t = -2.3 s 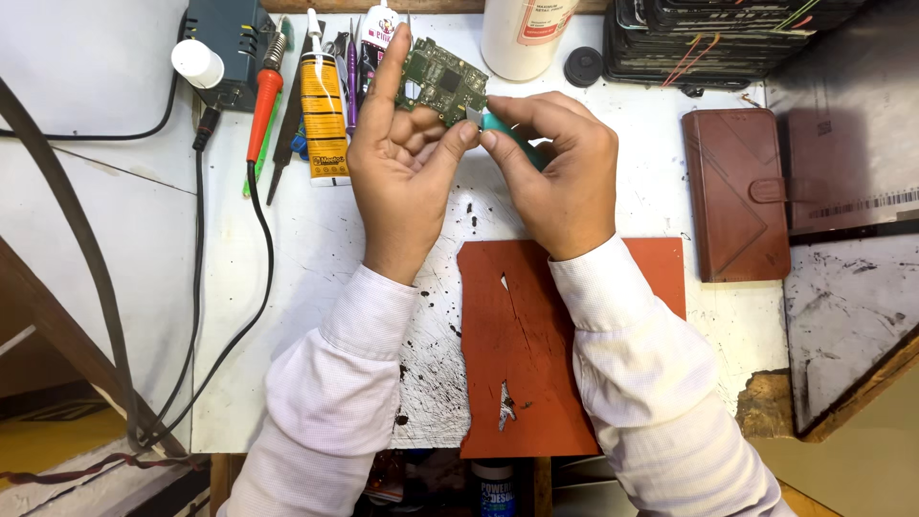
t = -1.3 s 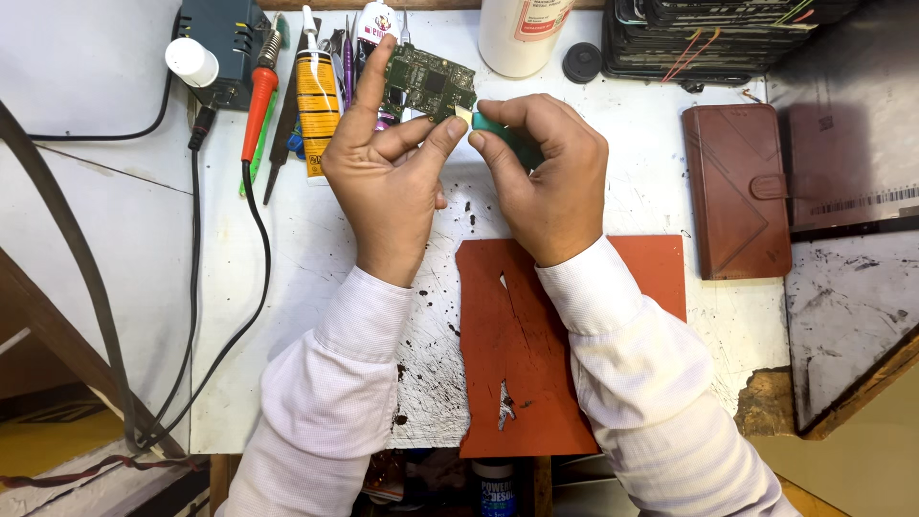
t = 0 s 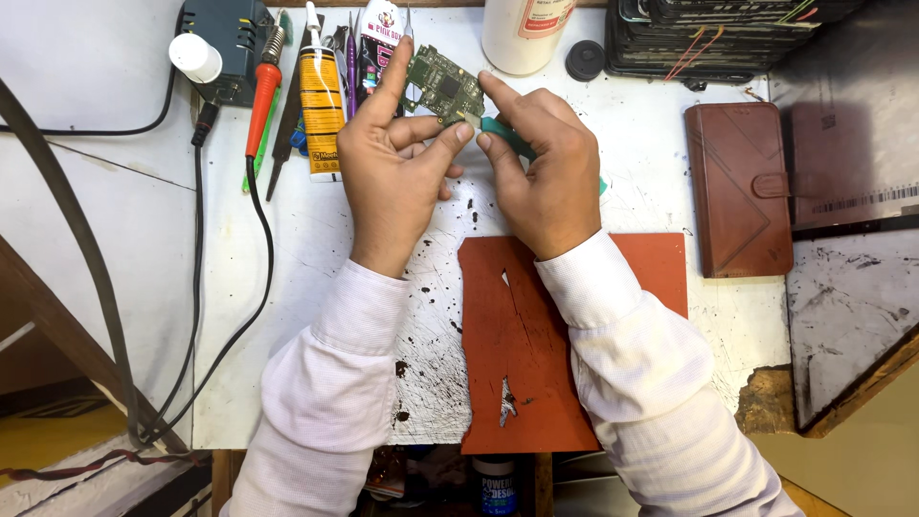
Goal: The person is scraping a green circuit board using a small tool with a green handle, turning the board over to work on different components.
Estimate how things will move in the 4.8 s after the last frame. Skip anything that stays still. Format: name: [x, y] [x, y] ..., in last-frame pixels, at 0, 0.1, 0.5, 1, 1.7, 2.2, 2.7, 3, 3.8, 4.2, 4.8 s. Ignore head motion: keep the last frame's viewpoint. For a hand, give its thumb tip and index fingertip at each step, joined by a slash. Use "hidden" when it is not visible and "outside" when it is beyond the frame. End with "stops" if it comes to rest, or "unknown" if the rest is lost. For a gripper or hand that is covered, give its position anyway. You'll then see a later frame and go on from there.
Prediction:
green-handled blade tool: [523, 145] [522, 146] [522, 146] [520, 146] [530, 149] [529, 147] [530, 149] [518, 149] [540, 136] [538, 138] [534, 141]
left hand: [467, 131]/[401, 39] [468, 132]/[403, 39] [469, 135]/[408, 41] [465, 137]/[410, 54] [464, 131]/[412, 61] [462, 128]/[412, 61] [463, 135]/[411, 49] [461, 134]/[406, 52] [464, 138]/[415, 55] [467, 135]/[420, 44] [463, 129]/[422, 46]
right hand: [484, 138]/[483, 70] [486, 141]/[485, 75] [485, 141]/[486, 82] [488, 141]/[485, 85] [489, 135]/[480, 94] [489, 132]/[480, 94] [487, 136]/[482, 82] [483, 140]/[491, 115] [504, 110]/[525, 110] [500, 106]/[509, 98] [493, 123]/[497, 112]

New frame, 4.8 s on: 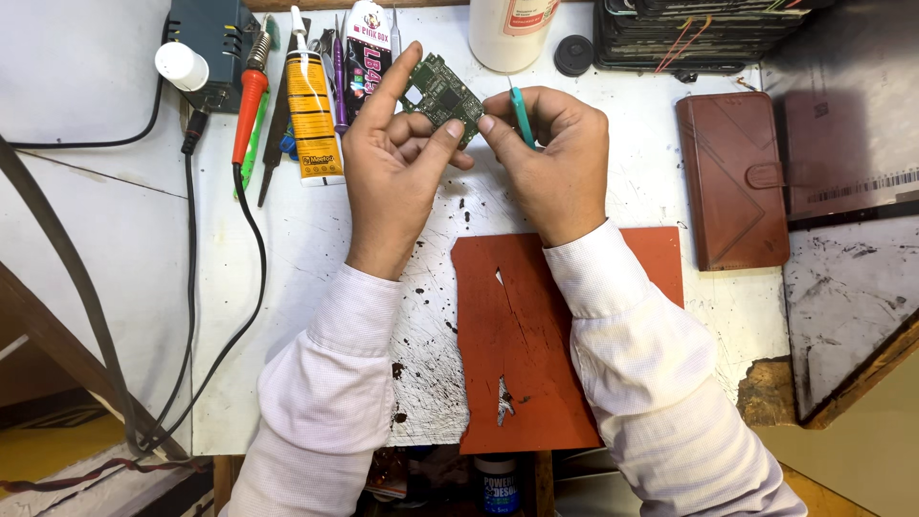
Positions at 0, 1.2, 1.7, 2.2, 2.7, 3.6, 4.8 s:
green circuit board: [444, 98] [453, 99] [452, 95] [422, 74] [427, 77] [428, 96] [427, 102]
left hand: [456, 129]/[412, 46] [417, 118]/[399, 47] [414, 102]/[433, 88] [423, 99]/[438, 95] [431, 102]/[442, 101] [459, 121]/[451, 99] [459, 118]/[414, 59]
right hand: [486, 122]/[490, 111] [494, 111]/[496, 112] [502, 108]/[498, 109] [472, 123]/[479, 72] [471, 123]/[475, 80] [476, 115]/[480, 92] [478, 121]/[480, 96]

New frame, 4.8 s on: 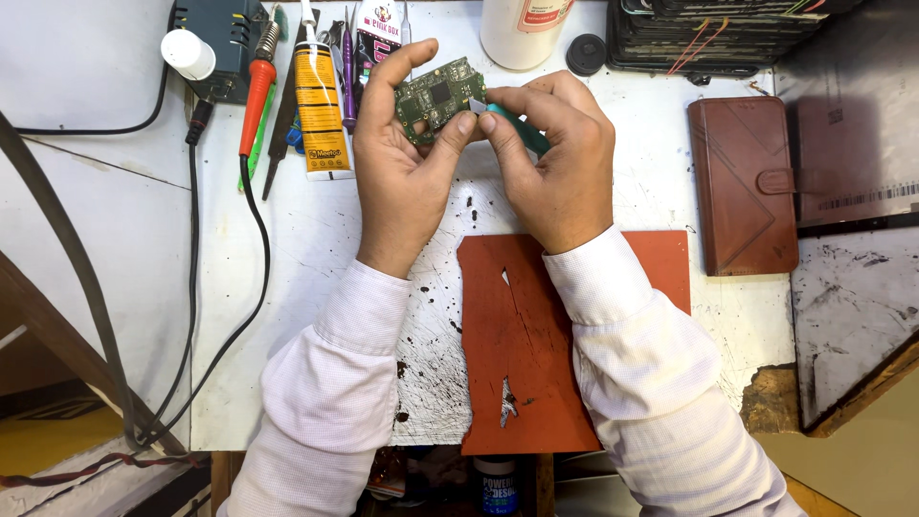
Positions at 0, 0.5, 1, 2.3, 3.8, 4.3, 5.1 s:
green circuit board: [438, 98] [440, 99] [442, 101] [435, 100] [439, 89] [439, 81] [439, 79]
left hand: [470, 115]/[426, 54] [467, 114]/[431, 45] [472, 119]/[441, 57] [467, 109]/[435, 59] [442, 97]/[447, 80] [440, 91]/[448, 74] [439, 89]/[446, 66]

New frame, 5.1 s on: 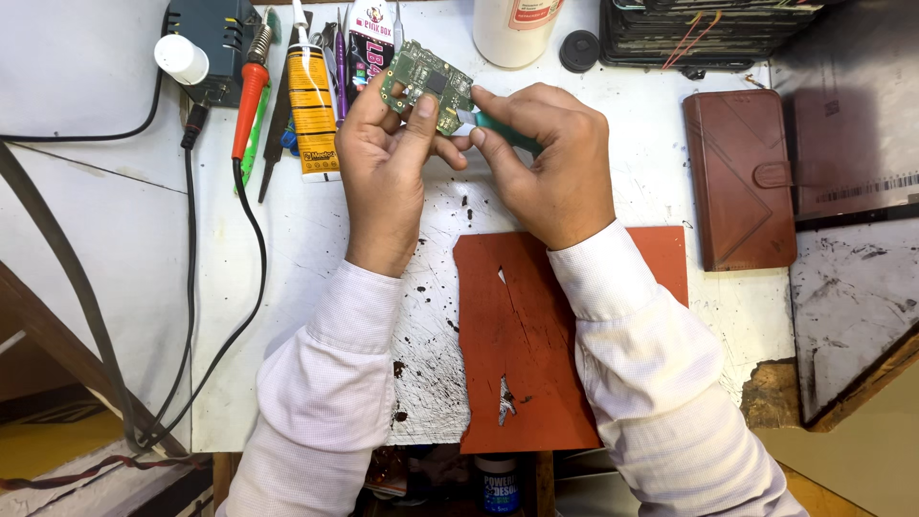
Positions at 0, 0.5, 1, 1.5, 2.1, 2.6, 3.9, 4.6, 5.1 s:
left hand: [429, 94]/[437, 70] [432, 94]/[437, 82] [462, 115]/[446, 92] [461, 121]/[432, 68] [466, 123]/[462, 110] [462, 121]/[464, 114] [456, 113]/[453, 108] [458, 112]/[460, 108] [463, 118]/[468, 116]

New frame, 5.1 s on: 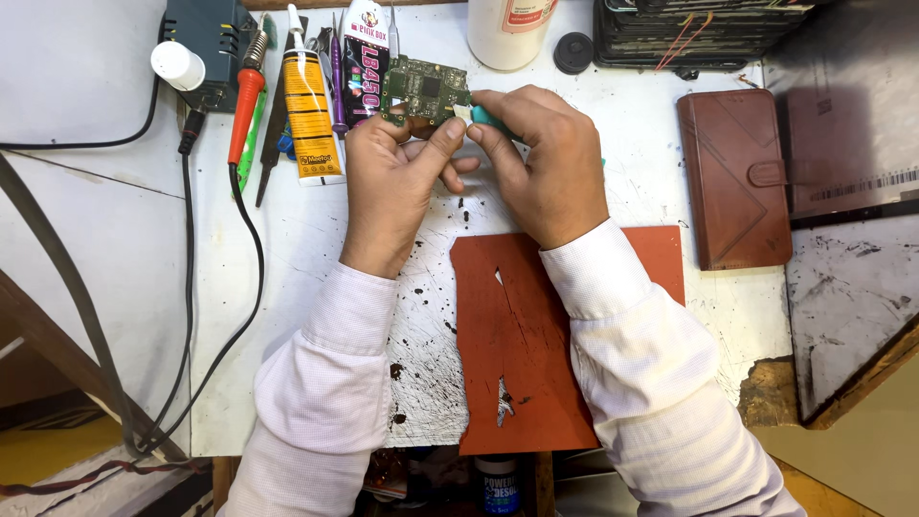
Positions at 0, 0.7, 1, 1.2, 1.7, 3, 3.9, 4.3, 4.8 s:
green circuit board: [425, 89] [425, 89] [426, 91] [424, 91] [422, 85] [423, 72] [420, 78] [459, 94] [461, 93]
green-handled blade tool: [511, 134] [512, 134] [511, 137] [506, 138] [497, 138] [492, 133] [505, 139] [539, 129] [537, 128]
left hand: [460, 124]/[465, 122] [459, 124]/[466, 119] [460, 124]/[465, 122] [457, 121]/[459, 117] [454, 119]/[462, 118] [451, 110]/[452, 116] [446, 109]/[451, 118] [473, 124]/[474, 110] [476, 122]/[474, 107]
right hand: [474, 126]/[480, 95] [476, 125]/[480, 95] [473, 128]/[478, 82] [472, 129]/[473, 91] [468, 127]/[475, 105] [465, 126]/[472, 102] [469, 120]/[480, 84] [485, 111]/[493, 104] [488, 109]/[494, 102]

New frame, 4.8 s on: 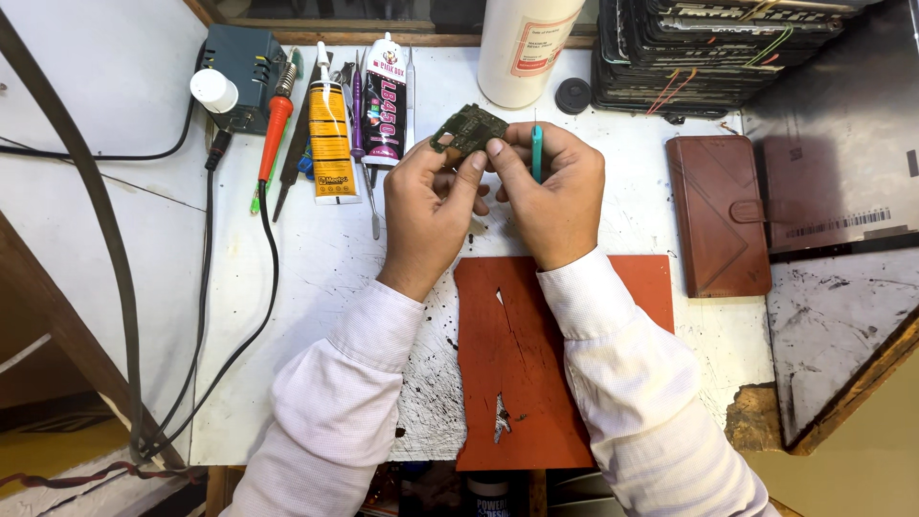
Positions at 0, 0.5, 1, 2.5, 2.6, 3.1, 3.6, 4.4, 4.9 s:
green circuit board: [470, 129] [475, 133] [482, 142] [494, 158] [494, 158] [470, 134] [464, 129] [439, 112] [440, 112]
green-handled blade tool: [537, 164] [539, 164] [542, 166] [545, 167] [545, 167] [539, 165] [538, 163] [514, 164] [515, 167]
left hand: [483, 155]/[481, 142] [484, 151]/[483, 146] [485, 154]/[487, 145] [485, 170]/[490, 152] [485, 169]/[490, 152] [481, 153]/[482, 143] [478, 155]/[476, 155] [459, 141]/[463, 154] [459, 142]/[464, 155]
right hand: [494, 144]/[499, 138] [502, 150]/[501, 139] [502, 148]/[500, 142] [516, 150]/[503, 141] [517, 152]/[504, 144] [506, 154]/[498, 138] [496, 150]/[496, 136] [482, 149]/[482, 139] [483, 144]/[481, 138]

